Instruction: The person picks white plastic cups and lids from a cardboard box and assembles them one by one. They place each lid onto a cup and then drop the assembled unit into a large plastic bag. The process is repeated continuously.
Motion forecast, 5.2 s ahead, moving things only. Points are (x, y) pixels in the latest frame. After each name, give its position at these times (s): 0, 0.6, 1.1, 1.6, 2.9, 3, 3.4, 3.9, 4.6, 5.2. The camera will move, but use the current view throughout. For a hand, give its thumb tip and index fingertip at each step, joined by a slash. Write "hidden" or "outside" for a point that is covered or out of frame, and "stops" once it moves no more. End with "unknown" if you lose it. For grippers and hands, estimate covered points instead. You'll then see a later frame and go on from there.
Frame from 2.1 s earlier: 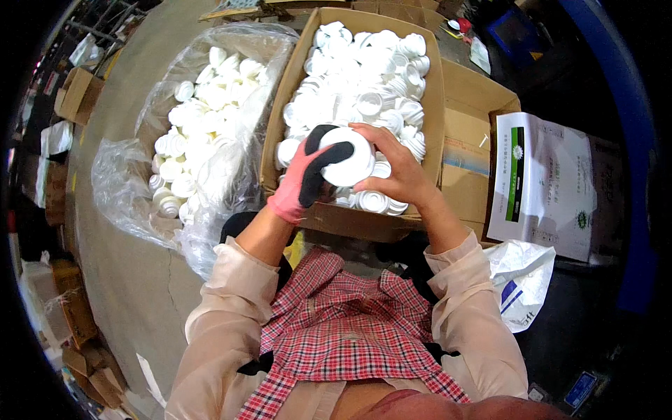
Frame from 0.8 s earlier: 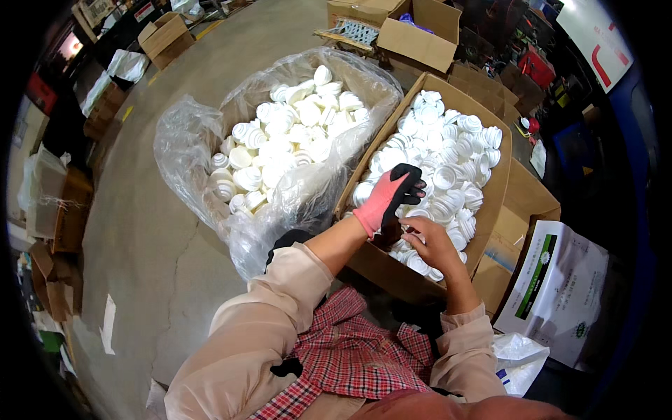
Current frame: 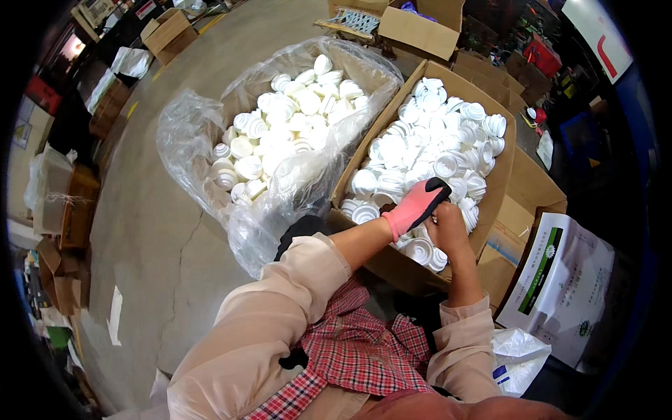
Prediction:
shallow white plastic cup: hidden hidden hidden hidden (543, 323) (543, 323) (543, 323) (486, 276) (503, 224) (456, 197)
shallow white plastic cup: hidden hidden hidden hidden (553, 309) (553, 309) (553, 309) (497, 281) (511, 200) (444, 168)
white plastic sprue stick: hidden hidden hidden hidden hidden hidden (493, 290) (478, 287) (531, 201) (508, 191)
left hand: (445, 190)/(447, 195) (445, 191)/(447, 195) (446, 196)/(445, 201) (432, 197)/(436, 197) (431, 191)/(434, 193) (434, 196)/(435, 196) (427, 213)/(432, 204) (431, 235)/(433, 223) (441, 216)/(452, 181) (433, 184)/(436, 154)
right hand: (425, 219)/(429, 218) (426, 218)/(430, 216) (426, 223)/(430, 221) (411, 224)/(414, 222) (495, 236)/(498, 228) (513, 254)/(517, 248) (487, 292)/(499, 287) (459, 296)/(468, 294) (502, 229)/(506, 212) (466, 204)/(465, 183)

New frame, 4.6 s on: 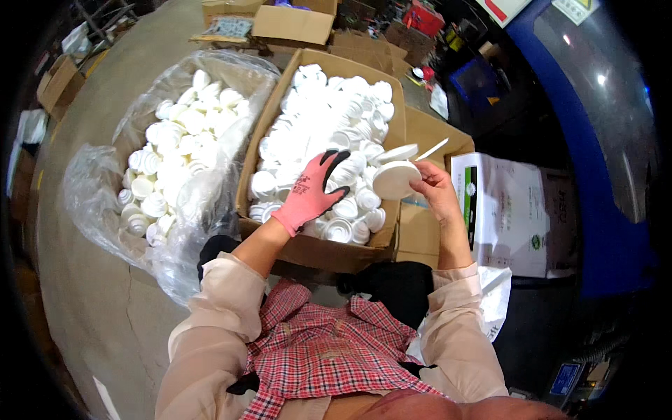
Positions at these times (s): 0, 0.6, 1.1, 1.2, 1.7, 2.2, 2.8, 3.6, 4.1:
brown cloth: (298, 212) (298, 212) (298, 212) (298, 212) hidden hidden (299, 209) (311, 186) (339, 165)
shallow white plastic cup: (396, 180) (342, 169) (358, 170) (364, 179) (388, 211) (401, 222) (271, 135) (301, 152) (327, 178)
shallow white plastic cup: (396, 154) (322, 146) (339, 150) (343, 159) (358, 209) hidden hidden hidden hidden
white plastic sprue stick: (430, 150) (403, 148) (379, 147) (383, 150) (448, 183) hidden hidden hidden hidden
left hand: (344, 193)/(344, 156) (324, 165)/(320, 136) (321, 187)/(316, 160) (323, 194)/(320, 164) (327, 209)/(331, 188) (363, 196)/(370, 187) (254, 122)/(273, 113) (317, 168)/(304, 143) (328, 180)/(330, 160)
right hand: (410, 184)/(409, 168) (364, 173)/(358, 154) (381, 146)/(370, 140) (385, 146)/(367, 142) (450, 182)/(443, 174) (407, 237)/(412, 222) (293, 220)/(308, 207) (317, 192)/(317, 181) (342, 170)/(341, 157)

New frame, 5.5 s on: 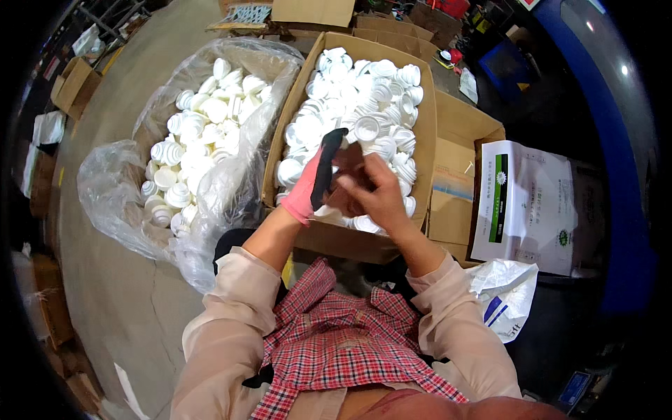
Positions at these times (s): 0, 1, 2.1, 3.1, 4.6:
brown cloth: (348, 176) (342, 183) (347, 209) stops
shallow white plastic cup: hidden (323, 145) (340, 155) (345, 156) (353, 154)
left hand: (344, 164)/(344, 135) (314, 140)/(324, 126) (356, 167)/(347, 129) (354, 160)/(354, 129) (323, 147)/(342, 134)
right hand: (349, 179)/(357, 172) (344, 180)/(352, 176) (360, 179)/(375, 129) (364, 185)/(367, 144) (356, 189)/(373, 129)

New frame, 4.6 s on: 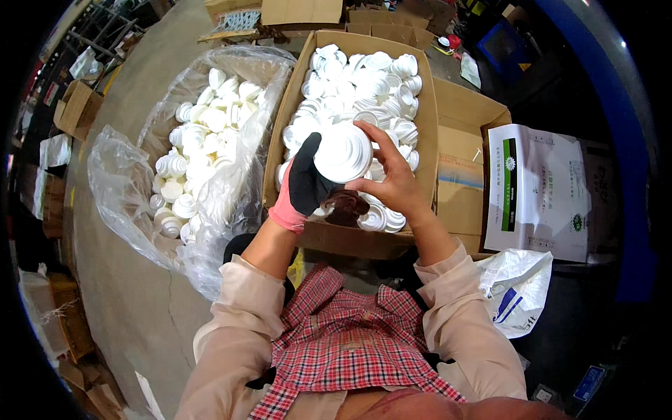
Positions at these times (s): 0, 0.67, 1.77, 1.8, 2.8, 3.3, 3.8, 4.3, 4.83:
brown cloth: (345, 208) (345, 208) (345, 208) (345, 208) (345, 208) (346, 187) (334, 190) (348, 196) (348, 196)
shallow white plastic cup: (342, 154) (339, 168) (334, 177) (334, 176) hidden hidden hidden hidden hidden
shallow white plastic cup: hidden hidden hidden hidden hidden hidden (336, 156) (312, 148) (315, 156)
white ridged plastic lid: (343, 151) (341, 165) (336, 175) (335, 174) hidden hidden hidden hidden hidden
left hand: (311, 150)/(331, 135) (318, 151)/(332, 143) (326, 163)/(337, 150) (327, 167)/(334, 150) (253, 130)/(270, 123) (261, 137)/(272, 124) (305, 148)/(314, 138) (290, 133)/(320, 124) (312, 149)/(321, 130)
right hand: (348, 190)/(362, 126) (341, 207)/(354, 138) (342, 216)/(347, 138) (341, 214)/(347, 137) (350, 198)/(342, 175) (348, 217)/(340, 205) (354, 166)/(350, 163) (401, 189)/(403, 170) (382, 184)/(372, 157)

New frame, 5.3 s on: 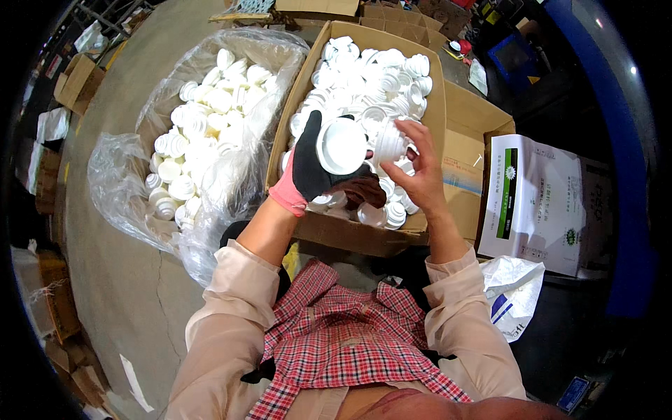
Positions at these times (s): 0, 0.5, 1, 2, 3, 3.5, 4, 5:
shallow white plastic cup: (341, 146) (347, 156) (341, 157) (363, 147) hidden hidden hidden hidden
white ridged plastic lid: (390, 145) (362, 154) (356, 154) (365, 144) hidden hidden hidden hidden
left hand: (365, 173)/(347, 123) (368, 179)/(361, 130) (363, 174)/(357, 129) (337, 130)/(361, 132) (274, 118)/(293, 113) (324, 112)/(336, 115) (238, 130)/(230, 115) (193, 164)/(182, 149)
right hand: (382, 169)/(394, 126) (369, 183)/(370, 139) (363, 184)/(363, 140) (369, 184)/(384, 120) (376, 165)/(372, 143) (351, 204)/(343, 188) (329, 221)/(325, 206) (325, 224)/(324, 210)

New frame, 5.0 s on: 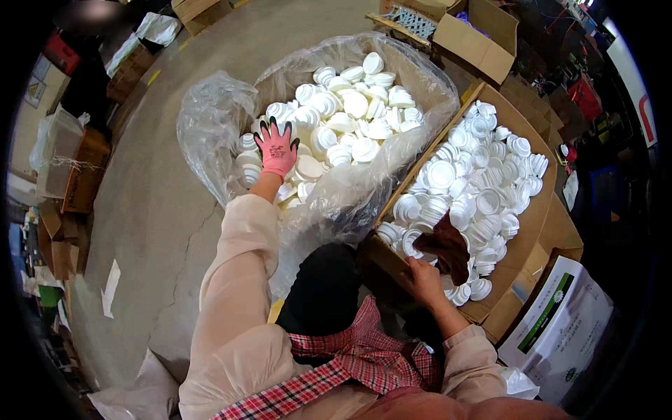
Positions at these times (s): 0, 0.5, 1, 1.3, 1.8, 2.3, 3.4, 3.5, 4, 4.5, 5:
brown cloth: (445, 248) (445, 248) (445, 248) (445, 248) (445, 248) (445, 248) (460, 262) (462, 265) (455, 256) (471, 271) (470, 286)
pair of white cups on a sprue: hidden hidden hidden hidden hidden hidden (540, 373) (540, 373) (514, 361) (553, 310) (527, 292)
left hand: (301, 150)/(297, 130) (295, 201)/(295, 181) (434, 229)/(437, 200) (475, 281)/(476, 267) (488, 263)/(488, 251) (479, 264)/(481, 255) (463, 248)/(469, 236) (459, 247)/(466, 234) (445, 253)/(456, 237) (468, 268)/(479, 252) (475, 286)/(515, 234)
right hand: (403, 276)/(409, 263) (401, 275)/(407, 264) (424, 276)/(428, 257) (446, 273)/(449, 259) (452, 255)/(457, 241) (449, 259)/(448, 252) (514, 289)/(522, 279) (521, 310)/(530, 302) (520, 361)/(523, 364) (552, 317)/(553, 315) (523, 266)/(526, 260)

